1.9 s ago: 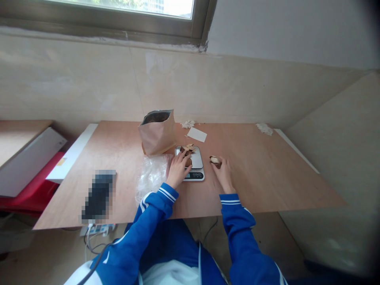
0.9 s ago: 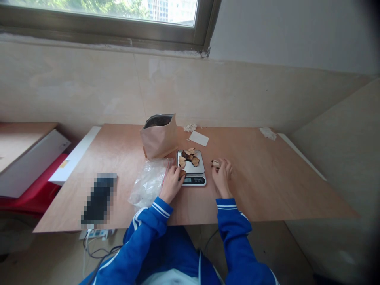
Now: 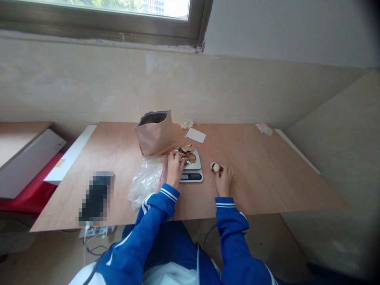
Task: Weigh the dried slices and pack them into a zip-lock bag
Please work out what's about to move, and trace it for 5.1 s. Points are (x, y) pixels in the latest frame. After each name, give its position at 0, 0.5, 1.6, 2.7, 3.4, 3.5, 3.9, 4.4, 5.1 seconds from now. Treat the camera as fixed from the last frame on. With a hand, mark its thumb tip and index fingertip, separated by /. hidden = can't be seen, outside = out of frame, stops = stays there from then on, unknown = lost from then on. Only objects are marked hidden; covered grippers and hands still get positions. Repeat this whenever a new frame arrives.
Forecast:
clear zip-lock bag: (150, 177) (150, 177) (150, 177) (150, 177) (150, 177) (150, 177) (153, 179) (157, 188) (159, 180)
round pale dried slice: (216, 167) (216, 167) hidden (212, 168) (213, 167) (213, 167) (221, 164) (223, 167) (223, 167)
small brown dried slice: hidden (225, 174) (204, 164) (202, 162) stops
left hand: (185, 158)/(185, 157) (180, 159)/(180, 159) (160, 180)/(158, 179) (161, 180)/(158, 180) (157, 182)/(158, 180) (157, 182)/(158, 180) (156, 179)/(157, 180) (167, 171)/(170, 162) (162, 158)/(166, 163)
right hand: (219, 171)/(218, 167) (223, 171)/(224, 169) (208, 161)/(205, 160) (217, 160)/(212, 160) (218, 178)/(218, 168) (217, 177)/(218, 167) (218, 174)/(214, 166) (174, 178)/(173, 181) (194, 161)/(190, 158)

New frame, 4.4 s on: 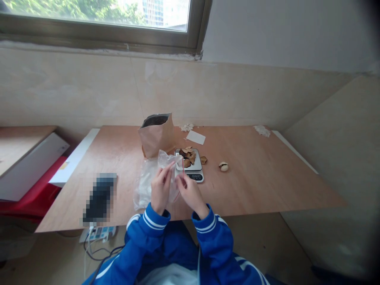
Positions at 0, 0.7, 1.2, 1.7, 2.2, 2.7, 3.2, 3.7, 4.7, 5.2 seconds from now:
clear zip-lock bag: (169, 173) (167, 173) (165, 172) (163, 174) (162, 175) (161, 176) (164, 177) (162, 180) (161, 176) (164, 172)
pile of dried slices: (188, 157) (187, 157) (185, 158) (185, 156) (182, 156) (183, 156) (178, 158) (172, 169) (170, 165) (170, 163)
left hand: (170, 171)/(172, 163) (165, 159)/(168, 164) (162, 159)/(166, 167) (162, 160)/(166, 166) (160, 160)/(164, 166) (161, 160)/(165, 167) (164, 159)/(168, 166) (162, 160)/(167, 164) (160, 161)/(162, 161) (159, 164)/(159, 158)
right hand: (177, 178)/(175, 181) (195, 162)/(191, 159) (187, 155)/(182, 149) (189, 162)/(185, 158) (187, 151)/(182, 145) (185, 156)/(184, 151) (179, 149)/(178, 151) (169, 156)/(170, 154) (174, 153)/(174, 148) (173, 174)/(180, 159)

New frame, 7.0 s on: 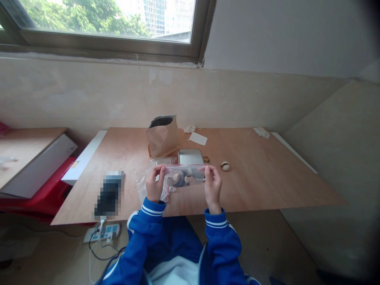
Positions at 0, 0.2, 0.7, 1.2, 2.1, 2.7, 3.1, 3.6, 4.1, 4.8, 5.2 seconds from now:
clear zip-lock bag: (183, 176) (181, 176) (181, 177) (181, 177) (183, 180) (182, 181) (183, 182) stops
pile of dried slices: (179, 179) (179, 178) (178, 180) (180, 181) (181, 183) (181, 185) (182, 185) (183, 187) stops
left hand: (164, 168)/(164, 169) (161, 167)/(163, 169) (166, 167)/(168, 171) (165, 167)/(165, 171) (169, 169)/(169, 172) (170, 169)/(169, 170) (173, 171)/(172, 172) (172, 169)/(173, 170) (176, 172)/(176, 172) (180, 174)/(180, 174) (180, 174)/(180, 173)
right hand: (207, 168)/(202, 169) (199, 168)/(197, 168) (196, 169)/(193, 170) (200, 169)/(194, 169) (199, 170)/(196, 170) (199, 170)/(197, 172) (195, 172)/(194, 172) (197, 173)/(194, 173) (196, 173)/(195, 174) (193, 174)/(193, 174) (191, 174)/(190, 176)

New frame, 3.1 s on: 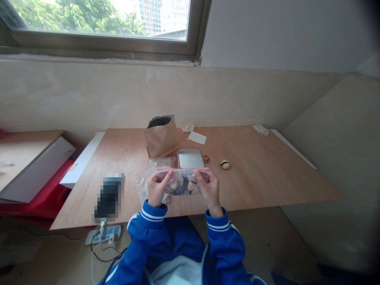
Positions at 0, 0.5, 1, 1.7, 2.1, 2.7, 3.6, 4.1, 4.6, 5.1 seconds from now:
left hand: (173, 171)/(172, 172) (171, 169)/(172, 171) (176, 172)/(175, 172) (180, 174)/(179, 174) (180, 174)/(180, 173) (178, 175)/(177, 176) (176, 176)/(177, 176) (175, 176)/(175, 175) (174, 175)/(176, 175) (172, 172)/(173, 172)
right hand: (195, 171)/(194, 172) (197, 173)/(194, 173) (196, 173)/(195, 173) (193, 173)/(193, 174) (190, 174)/(190, 176) (184, 174)/(183, 173) (182, 171)/(179, 176) (185, 172)/(179, 177) (183, 173)/(179, 176) (190, 172)/(184, 174)

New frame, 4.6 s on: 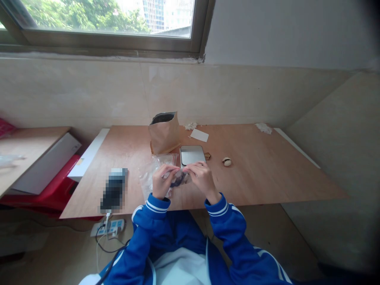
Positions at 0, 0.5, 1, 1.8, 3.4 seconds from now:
clear zip-lock bag: (179, 177) (183, 174) (189, 176) (228, 150) (230, 150)
pile of dried slices: (179, 179) (181, 177) (187, 178) (229, 152) (230, 151)
left hand: (177, 170)/(179, 170) (175, 167)/(176, 168) (169, 162)/(181, 169) (154, 163)/(166, 169) (161, 154)/(156, 148)
right hand: (185, 168)/(181, 171) (192, 167)/(186, 170) (205, 165)/(199, 170) (238, 139)/(235, 141) (207, 153)/(202, 151)

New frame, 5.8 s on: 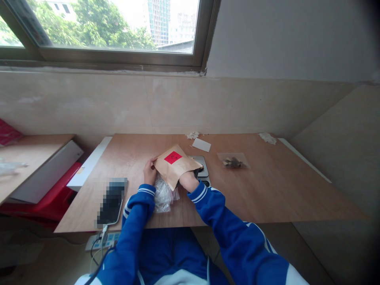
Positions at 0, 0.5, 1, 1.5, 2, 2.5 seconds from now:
kraft paper pouch: (175, 165) (175, 165) (175, 164) (173, 161) (173, 159) (173, 155)
right hand: (170, 169)/(164, 163) (175, 179)/(169, 166) unknown

